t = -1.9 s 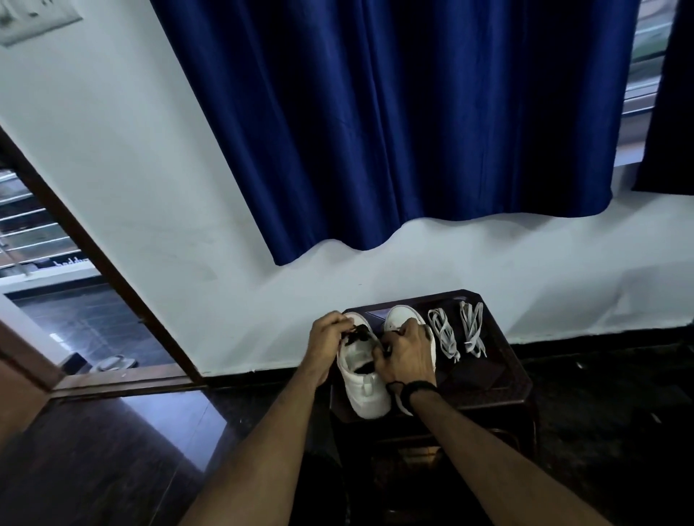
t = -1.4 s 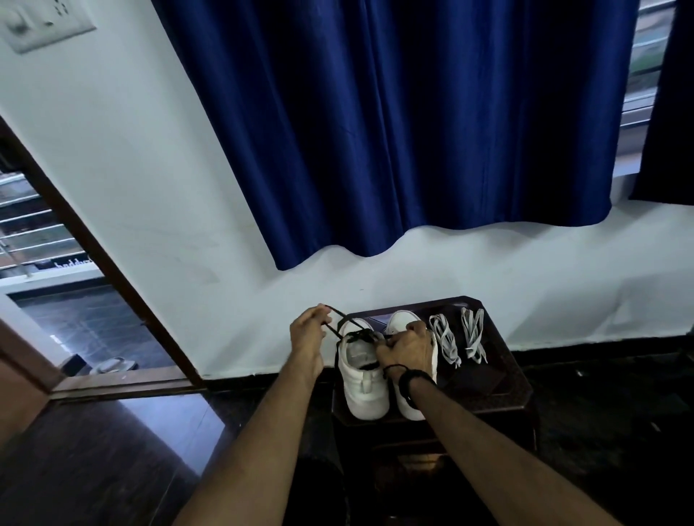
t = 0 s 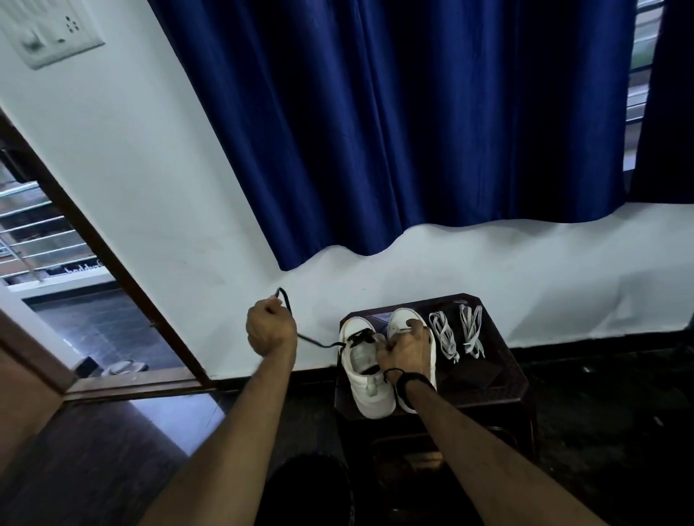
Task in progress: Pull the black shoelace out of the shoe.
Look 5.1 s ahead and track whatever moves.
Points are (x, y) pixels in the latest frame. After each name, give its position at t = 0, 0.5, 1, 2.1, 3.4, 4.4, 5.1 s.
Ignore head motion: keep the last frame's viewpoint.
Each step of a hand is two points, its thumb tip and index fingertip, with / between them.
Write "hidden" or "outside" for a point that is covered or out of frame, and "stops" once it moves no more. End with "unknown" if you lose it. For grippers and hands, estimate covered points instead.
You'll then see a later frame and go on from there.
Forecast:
black shoelace: (314, 341) (349, 344) (365, 330) (346, 349) (393, 326) (367, 333) (370, 329)
left hand: (269, 305)/(277, 302) (347, 356)/(344, 351) (347, 361)/(338, 349) (347, 353)/(334, 344) (347, 365)/(338, 342) (353, 333)/(352, 337) (367, 328)/(353, 344)
right hand: (378, 341)/(390, 356) (365, 349)/(359, 339) (392, 310)/(394, 309) (354, 344)/(353, 342) (425, 296)/(422, 289) (383, 336)/(388, 328) (388, 331)/(394, 333)

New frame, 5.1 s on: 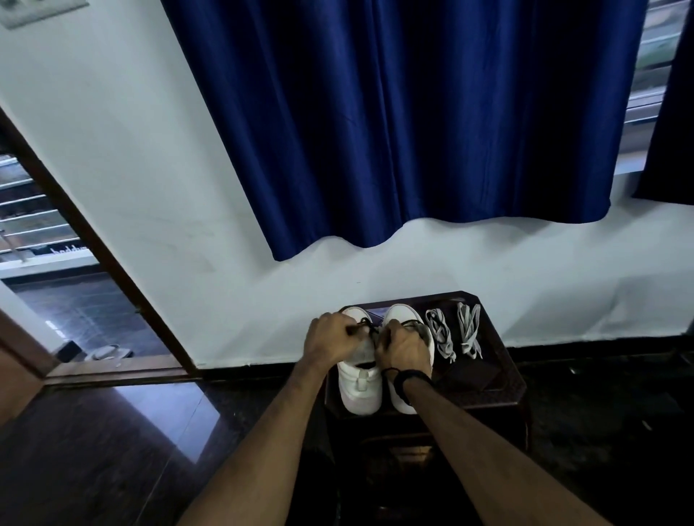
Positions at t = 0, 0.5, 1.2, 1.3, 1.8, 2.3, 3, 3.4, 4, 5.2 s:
black shoelace: (365, 325) (364, 328) (338, 323) (345, 329) (355, 323) (354, 330) (352, 325) (345, 336) (345, 334) (387, 321)
left hand: (363, 324)/(347, 340) (349, 343)/(359, 312) (291, 312)/(291, 316) (307, 325)/(291, 311) (331, 301)/(336, 306) (332, 331)/(318, 331) (336, 350)/(335, 339) (334, 349)/(333, 337) (334, 347)/(331, 337) (343, 360)/(333, 325)
right hand: (385, 328)/(390, 330) (384, 329)/(390, 332) (384, 330)/(389, 333) (384, 330)/(389, 333) (384, 328)/(390, 332) (379, 338)/(380, 335) (373, 312)/(372, 306) (349, 331)/(347, 327) (354, 330)/(345, 318) (406, 272)/(405, 264)

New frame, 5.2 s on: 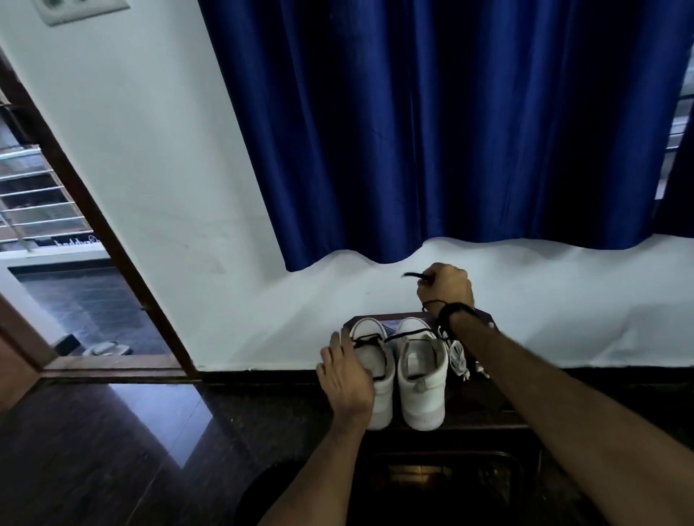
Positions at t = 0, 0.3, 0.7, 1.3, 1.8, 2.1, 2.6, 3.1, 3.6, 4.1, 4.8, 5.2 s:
black shoelace: (403, 333) (381, 339) (389, 339) (380, 332) (389, 340) (374, 330) (389, 341) (364, 339) (360, 342) (351, 337) (358, 337) (356, 342)
left hand: (356, 370)/(347, 334) (372, 365)/(372, 363) (377, 357)/(374, 357) (356, 309)/(366, 316) (382, 353)/(377, 343) (343, 306)/(347, 309) (383, 351)/(379, 350) (327, 321)/(320, 308) (353, 352)/(352, 345) (351, 350)/(351, 345) (347, 352)/(346, 351) (348, 352)/(347, 352)
right hand: (425, 285)/(424, 277) (386, 345)/(395, 343) (394, 342)/(398, 343) (396, 342)/(401, 342) (397, 344)/(400, 341) (397, 340)/(403, 342) (396, 346)/(401, 347) (392, 339)/(402, 344) (376, 350)/(367, 337) (373, 359)/(374, 347) (368, 325)/(368, 324) (361, 342)/(350, 319)

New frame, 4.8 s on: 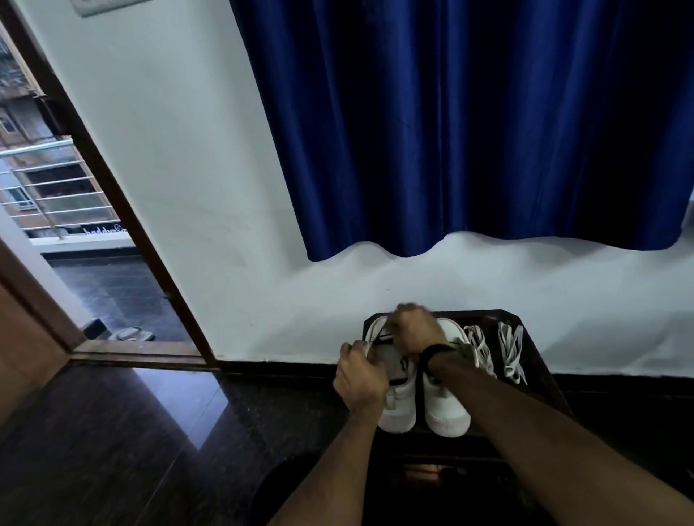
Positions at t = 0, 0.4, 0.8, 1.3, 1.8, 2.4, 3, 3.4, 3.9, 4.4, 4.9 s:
black shoelace: (382, 336) (380, 341) (387, 326) (434, 334) (424, 328) (432, 327) (407, 342) (399, 338) (389, 339) (403, 333) (410, 341)
left hand: (370, 351)/(369, 349) (371, 351)/(370, 351) (370, 352)/(369, 349) (370, 351)/(369, 352) (373, 356)/(370, 349) (398, 360)/(396, 343) (404, 358)/(391, 354) (383, 331)/(390, 337) (362, 337)/(353, 338) (384, 323)/(392, 323) (409, 351)/(403, 346)
right hand: (392, 324)/(392, 323) (384, 342)/(373, 317) (413, 313)/(403, 303) (382, 349)/(380, 345) (470, 273)/(466, 267) (402, 337)/(413, 348) (420, 344)/(428, 331) (424, 340)/(432, 328) stops

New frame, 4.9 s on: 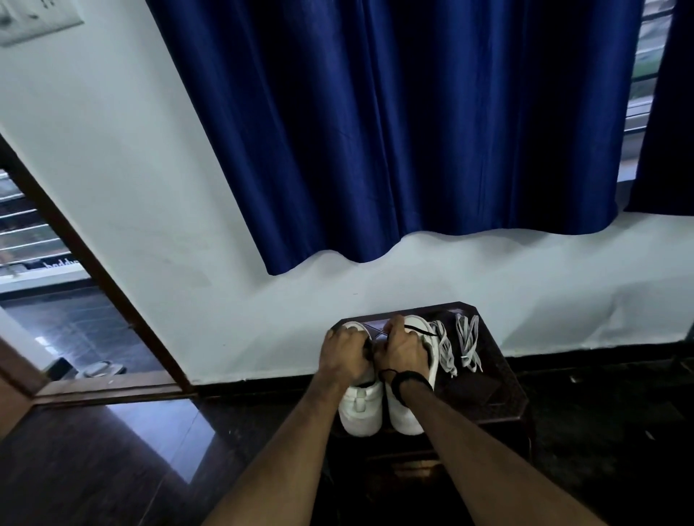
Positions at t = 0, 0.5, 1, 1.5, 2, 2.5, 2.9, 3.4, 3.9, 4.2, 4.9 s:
black shoelace: (369, 343) (333, 328) (365, 342) (348, 345) (342, 347) (346, 333) (343, 348) (360, 339) (367, 310) (341, 343) (354, 344)
left hand: (368, 354)/(364, 349) (285, 312)/(287, 312) (354, 341)/(355, 347) (345, 353)/(333, 343) (340, 365)/(336, 352) (341, 371)/(332, 352) (344, 362)/(337, 353) (343, 367)/(337, 349) (344, 363)/(333, 345) (344, 359)/(334, 348) (346, 369)/(335, 347)
right hand: (381, 342)/(392, 326) (381, 341)/(389, 327) (384, 340)/(392, 326) (369, 350)/(359, 332) (352, 337)/(344, 329) (363, 319)/(367, 308) (350, 346)/(343, 340) (369, 324)/(363, 298) (400, 275)/(396, 272) (349, 347)/(338, 334) (364, 324)/(366, 300)

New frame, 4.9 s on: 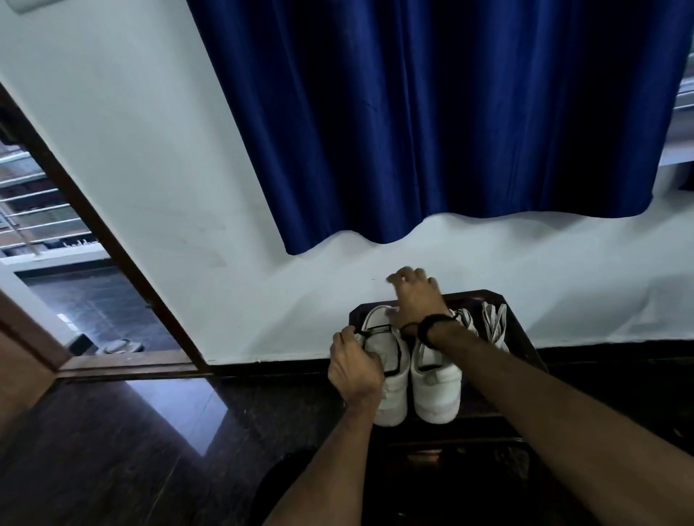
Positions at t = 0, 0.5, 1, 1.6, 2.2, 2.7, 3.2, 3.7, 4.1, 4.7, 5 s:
black shoelace: (377, 330) (395, 329) (391, 324) (399, 325) (398, 327) (388, 316) (395, 325) (386, 292) (373, 285) (393, 302) (352, 312)
left hand: (369, 355)/(358, 332) (398, 350)/(386, 328) (378, 313)/(376, 330) (390, 326)/(399, 313) (391, 327)/(390, 325) (364, 310)/(351, 287) (384, 316)/(385, 314) (354, 265)/(368, 266) (338, 255)/(344, 249) (372, 284)/(384, 290) (356, 237)/(368, 238)
right hand: (389, 309)/(390, 285) (401, 330)/(414, 314) (407, 336)/(421, 303) (409, 331)/(420, 302) (412, 332)/(422, 300) (412, 334)/(419, 305) (413, 335)/(420, 306) (411, 334)/(418, 306) (408, 332)/(407, 323) (411, 335)/(414, 312) (402, 331)/(401, 315)

